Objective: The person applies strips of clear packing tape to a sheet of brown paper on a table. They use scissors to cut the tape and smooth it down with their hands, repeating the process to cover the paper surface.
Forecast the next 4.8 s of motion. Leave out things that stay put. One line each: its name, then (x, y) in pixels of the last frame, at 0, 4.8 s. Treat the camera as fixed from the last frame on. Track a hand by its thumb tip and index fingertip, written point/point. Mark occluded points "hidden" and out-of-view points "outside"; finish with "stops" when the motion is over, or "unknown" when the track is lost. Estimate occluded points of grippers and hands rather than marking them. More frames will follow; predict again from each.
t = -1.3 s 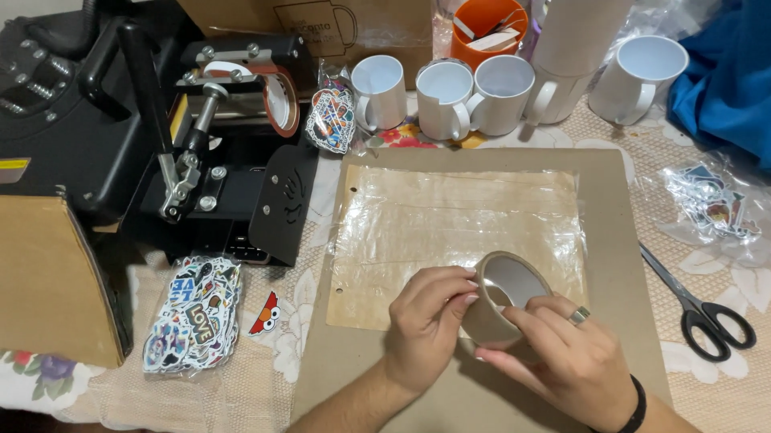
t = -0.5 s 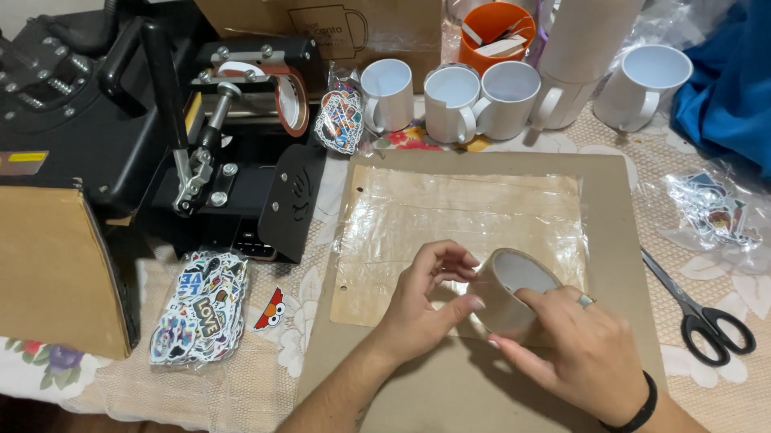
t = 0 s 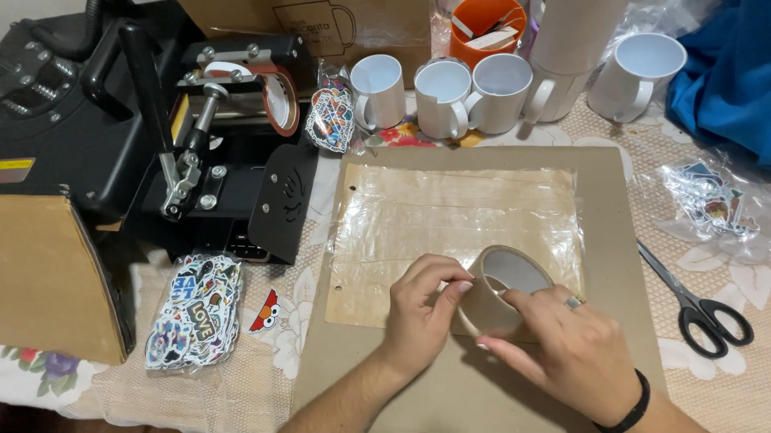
left hand: (465, 279)/(468, 277) (323, 310)/(332, 286)

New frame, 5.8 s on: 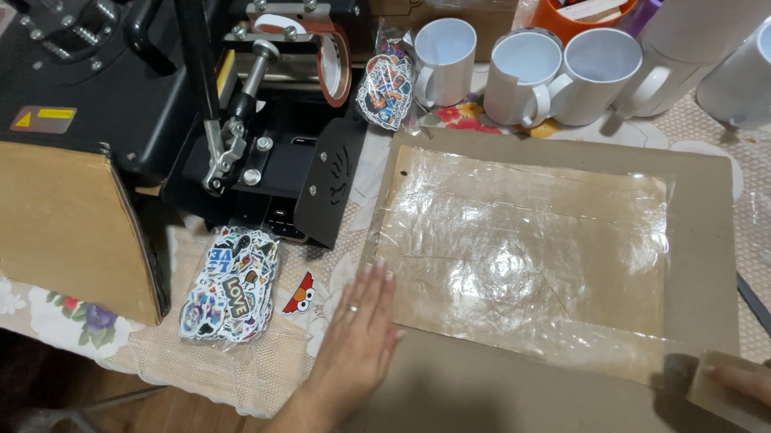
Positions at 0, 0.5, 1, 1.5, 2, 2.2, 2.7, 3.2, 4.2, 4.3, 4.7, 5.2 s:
roll of clear packing tape: (729, 385) (734, 398) (738, 412) (742, 412) (732, 392) (729, 390) (722, 388) (718, 388) (763, 392) (760, 394) outside outside
black-handled scissors: (757, 306) (757, 306) (757, 306) (757, 306) (757, 306) (757, 306) (757, 306) (757, 306) (757, 306) (757, 306) (757, 306) outside
left hand: (400, 326)/(390, 273) (449, 368)/(420, 285) (455, 378)/(433, 291) (453, 380)/(448, 298) (463, 402)/(461, 309) (500, 421)/(496, 326) outside/(530, 331) outside/(644, 364) outside/(667, 372) outside/(682, 376) (710, 426)/(692, 380) outside
right hand: (705, 364)/(676, 365) (664, 375)/(678, 374) outside/(703, 378) outside/(710, 384) (741, 431)/(698, 364) (737, 431)/(695, 362) (728, 418)/(686, 372) (712, 425)/(688, 383) outside/(731, 350) outside/(728, 343) outside outside

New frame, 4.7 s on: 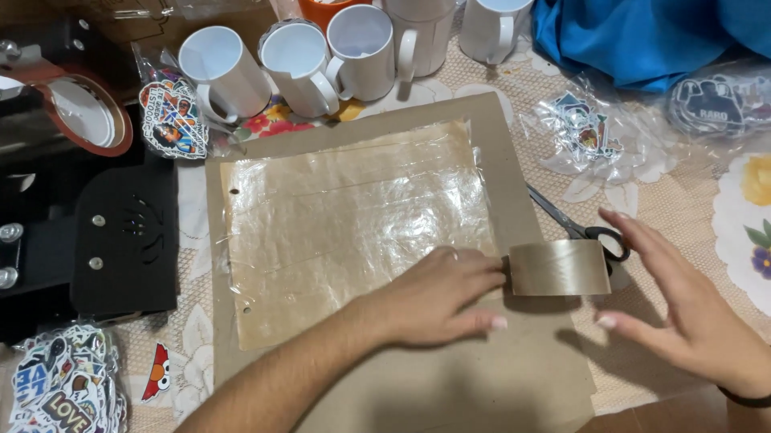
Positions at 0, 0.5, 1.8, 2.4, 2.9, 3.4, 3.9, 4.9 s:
roll of clear packing tape: (559, 267) (557, 268) (572, 251) (575, 252) (609, 174) (194, 294) (188, 324) (188, 324)
black-handled scissors: (581, 231) (587, 233) (549, 360) (546, 342) (575, 302) (568, 291) stops
left hand: (502, 322)/(504, 283) (552, 270)/(587, 263) (560, 250)/(577, 231) (560, 248)/(577, 229) (571, 200)/(587, 172) (246, 333)/(253, 329) (378, 398)/(345, 326) (380, 394)/(346, 324)
right hand: (601, 307)/(608, 212) (608, 269)/(602, 232) (515, 375)/(549, 388) (510, 347)/(539, 364) (557, 331)/(584, 286) (418, 357)/(400, 325) (379, 348)/(355, 315) (402, 332)/(429, 269)

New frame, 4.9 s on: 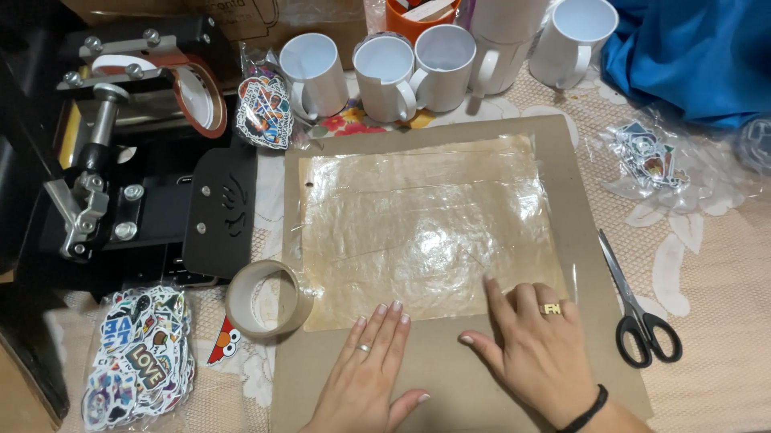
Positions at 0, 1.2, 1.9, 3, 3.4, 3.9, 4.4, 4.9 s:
roll of clear packing tape: (267, 300) (252, 302) (396, 326) (484, 302) (437, 223) (445, 221) (445, 216) (415, 295)
left hand: (430, 392)/(408, 317) (255, 346)/(259, 332) (356, 407)/(342, 342) (436, 369)/(434, 345) (302, 298)/(286, 299) (297, 292)/(275, 288) (297, 300)/(282, 294) (392, 285)/(397, 239)
right hand: (462, 332)/(492, 275) (454, 348)/(465, 273) (411, 382)/(402, 345) (495, 356)/(495, 312) (470, 264)/(442, 259) (468, 254)/(441, 250) (469, 251)/(445, 248) (445, 337)/(429, 326)

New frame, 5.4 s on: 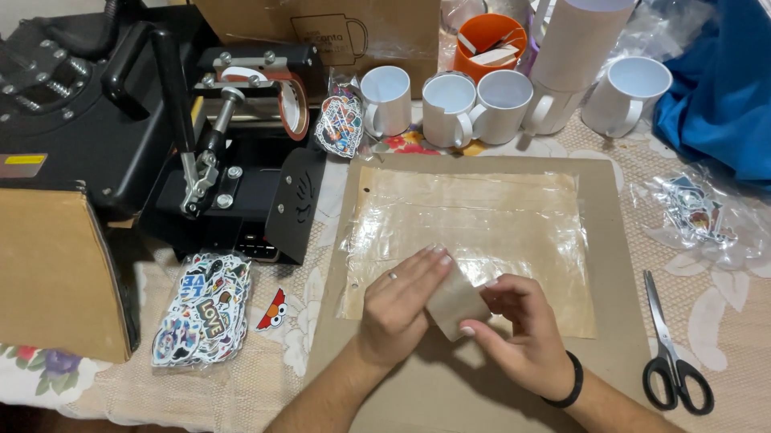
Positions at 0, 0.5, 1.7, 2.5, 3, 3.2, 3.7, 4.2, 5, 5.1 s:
roll of clear packing tape: (455, 301) (443, 297) (465, 276) (455, 281) (449, 305) (449, 307) stops
left hand: (424, 283)/(445, 261) (436, 285)/(433, 247) (459, 321)/(442, 277) (413, 277)/(424, 237) (430, 282)/(440, 255) stops
right hand: (467, 330)/(490, 290) (459, 361)/(472, 308) (508, 279)/(492, 263) (468, 320)/(481, 278) (448, 348)/(474, 306) (450, 351)/(476, 305) (454, 358)/(480, 312) stops

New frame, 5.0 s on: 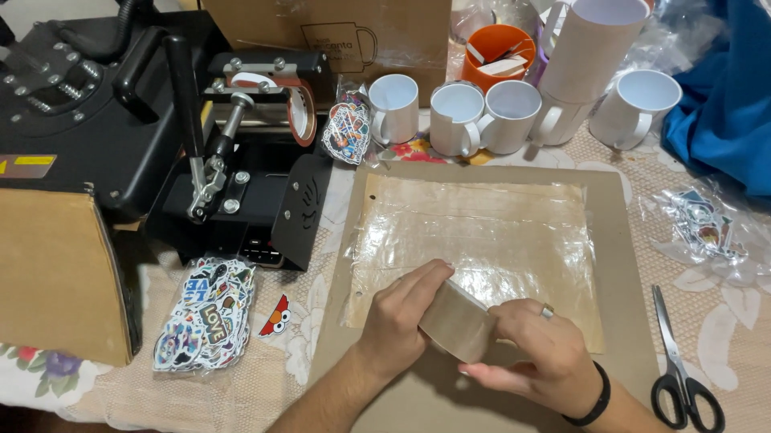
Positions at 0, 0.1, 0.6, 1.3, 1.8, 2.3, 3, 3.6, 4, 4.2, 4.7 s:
roll of clear packing tape: (458, 321) (457, 322) (458, 324) (488, 288) (497, 282) (505, 275) (495, 283) (489, 284) (484, 290) (479, 288) (521, 285)
left hand: (442, 294)/(447, 269) (443, 294)/(446, 268) (442, 295)/(447, 271) (436, 289)/(440, 263) (437, 283)/(446, 275) (433, 290)/(438, 291) (440, 281)/(440, 295) (455, 296)/(446, 264) (446, 289)/(448, 284) (429, 295)/(440, 295) (468, 246)/(467, 260)
right hand: (463, 371)/(488, 330) (463, 370)/(489, 326) (461, 373)/(494, 337) (476, 342)/(496, 313) (470, 327)/(482, 311) (480, 317)/(490, 306) (473, 323)/(479, 309) (469, 332)/(489, 314) (460, 340)/(482, 316) (461, 338)/(483, 312) (514, 299)/(529, 289)

